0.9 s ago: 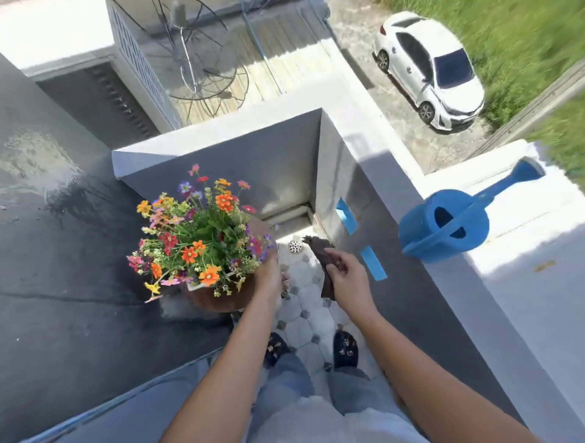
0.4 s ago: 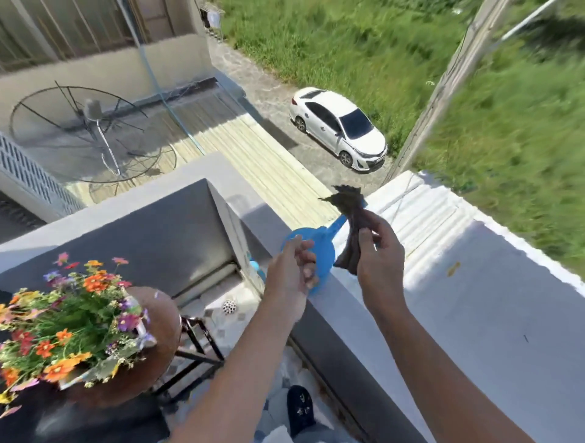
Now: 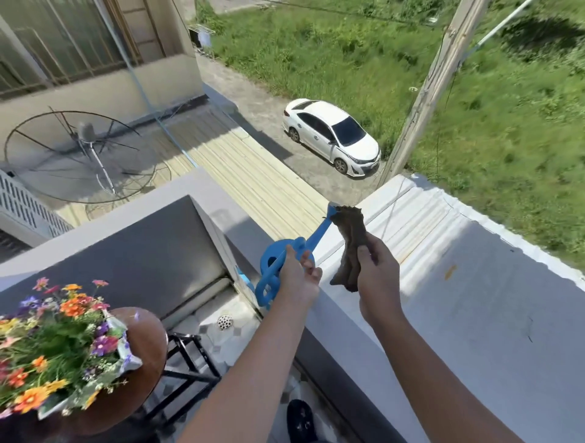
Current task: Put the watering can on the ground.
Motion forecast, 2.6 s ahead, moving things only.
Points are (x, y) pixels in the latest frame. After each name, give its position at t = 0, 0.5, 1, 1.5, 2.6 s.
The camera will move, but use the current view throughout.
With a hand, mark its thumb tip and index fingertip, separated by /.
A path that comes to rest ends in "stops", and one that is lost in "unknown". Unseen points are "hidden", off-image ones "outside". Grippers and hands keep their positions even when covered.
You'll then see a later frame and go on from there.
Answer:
blue plastic watering can: (285, 263) (270, 271) (204, 305) (223, 346) (235, 348)
dark brown cloth: (350, 247) (312, 243) (227, 289) (245, 334) (231, 338)
left hand: (292, 243)/(305, 250) (259, 249)/(269, 250) (197, 285)/(210, 294) (216, 339)/(223, 348) (225, 343)/(223, 344)
right hand: (365, 252)/(354, 239) (325, 242)/(313, 234) (228, 299)/(239, 279) (250, 335)/(248, 330) (239, 336)/(239, 325)

